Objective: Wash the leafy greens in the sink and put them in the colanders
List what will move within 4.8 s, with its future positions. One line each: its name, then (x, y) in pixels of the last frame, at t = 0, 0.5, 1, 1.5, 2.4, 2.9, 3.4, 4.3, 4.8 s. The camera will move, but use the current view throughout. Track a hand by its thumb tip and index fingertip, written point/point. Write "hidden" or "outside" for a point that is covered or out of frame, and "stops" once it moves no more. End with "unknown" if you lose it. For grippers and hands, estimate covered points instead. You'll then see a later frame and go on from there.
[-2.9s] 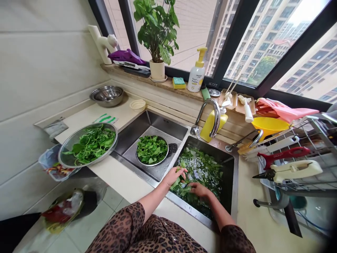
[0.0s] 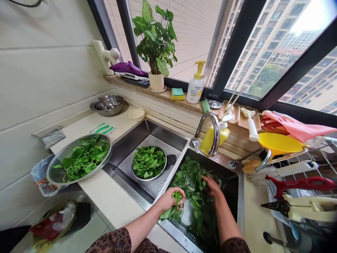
bunch of leafy greens: (174, 205) (193, 203) (192, 208) (189, 209) (186, 208) (180, 193) (159, 173) (150, 160) (150, 160)
left hand: (185, 203)/(183, 198) (188, 196)/(188, 193) (186, 198)/(184, 192) (192, 213)/(193, 195) (179, 189)/(178, 187) (188, 197)/(181, 189) (165, 171)/(161, 166) (157, 169)/(156, 157) (152, 165)/(153, 152)

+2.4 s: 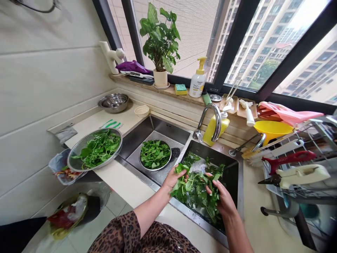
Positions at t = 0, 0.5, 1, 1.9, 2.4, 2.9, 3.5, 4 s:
bunch of leafy greens: (194, 186) (187, 174) (168, 158) (157, 152) (157, 152) hidden hidden hidden
bunch of leafy greens: hidden hidden hidden hidden hidden hidden (191, 188) (184, 180)
left hand: (187, 170)/(185, 170) (195, 176)/(188, 171) (173, 156)/(170, 152) (164, 160)/(162, 149) (159, 156)/(159, 145) (181, 165)/(185, 164) (192, 184)/(192, 190) (188, 176)/(187, 177)
right hand: (213, 180)/(206, 176) (200, 184)/(196, 179) (203, 186)/(202, 181) (205, 185)/(204, 184) (200, 179)/(196, 174) (199, 189)/(199, 192) (212, 184)/(210, 183) (206, 192)/(204, 191)

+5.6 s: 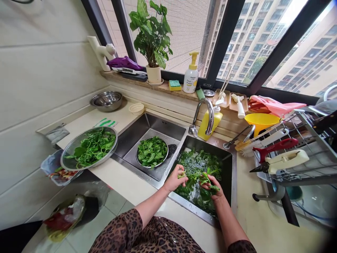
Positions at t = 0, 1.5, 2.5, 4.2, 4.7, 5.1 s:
bunch of leafy greens: (197, 179) (182, 181) (163, 160) hidden hidden hidden
bunch of leafy greens: hidden hidden hidden (192, 189) (193, 177) (192, 181)
left hand: (188, 179)/(186, 171) (184, 173)/(184, 173) (165, 151)/(164, 153) (186, 187)/(186, 187) (187, 177)/(187, 169) (187, 185)/(191, 169)

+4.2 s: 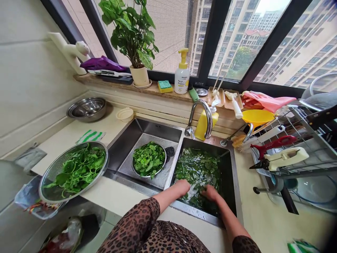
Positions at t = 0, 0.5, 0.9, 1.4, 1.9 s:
bunch of leafy greens: (196, 193) (197, 183) (197, 189) (197, 185) (193, 184)
left hand: (190, 192)/(190, 192) (192, 186)/(190, 176) (194, 196)/(194, 176) (189, 191)/(192, 186) (192, 186)/(190, 186)
right hand: (198, 188)/(200, 188) (206, 181)/(203, 175) (203, 185)/(200, 182) (205, 181)/(200, 177) (196, 185)/(195, 185)

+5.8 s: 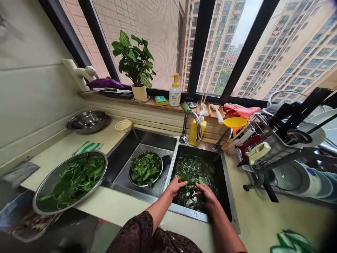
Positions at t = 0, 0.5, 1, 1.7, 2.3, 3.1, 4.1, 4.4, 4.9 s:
left hand: (189, 182)/(190, 180) (186, 181)/(185, 179) (187, 180)/(186, 177) (190, 187)/(188, 188) (186, 186)/(185, 184) unknown

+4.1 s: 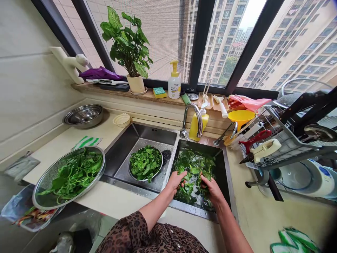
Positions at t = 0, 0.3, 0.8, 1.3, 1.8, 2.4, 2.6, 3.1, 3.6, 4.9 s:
bunch of leafy greens: (191, 181) (191, 182) (197, 182) (193, 179) (192, 179) (193, 180) (193, 180) (193, 177) (188, 171) (52, 171)
left hand: (188, 171)/(187, 176) (188, 169)/(188, 176) (196, 184)/(196, 179) (191, 175)/(192, 177) (190, 174)/(191, 179) unknown
right hand: (200, 176)/(200, 176) (197, 177)/(198, 180) stops

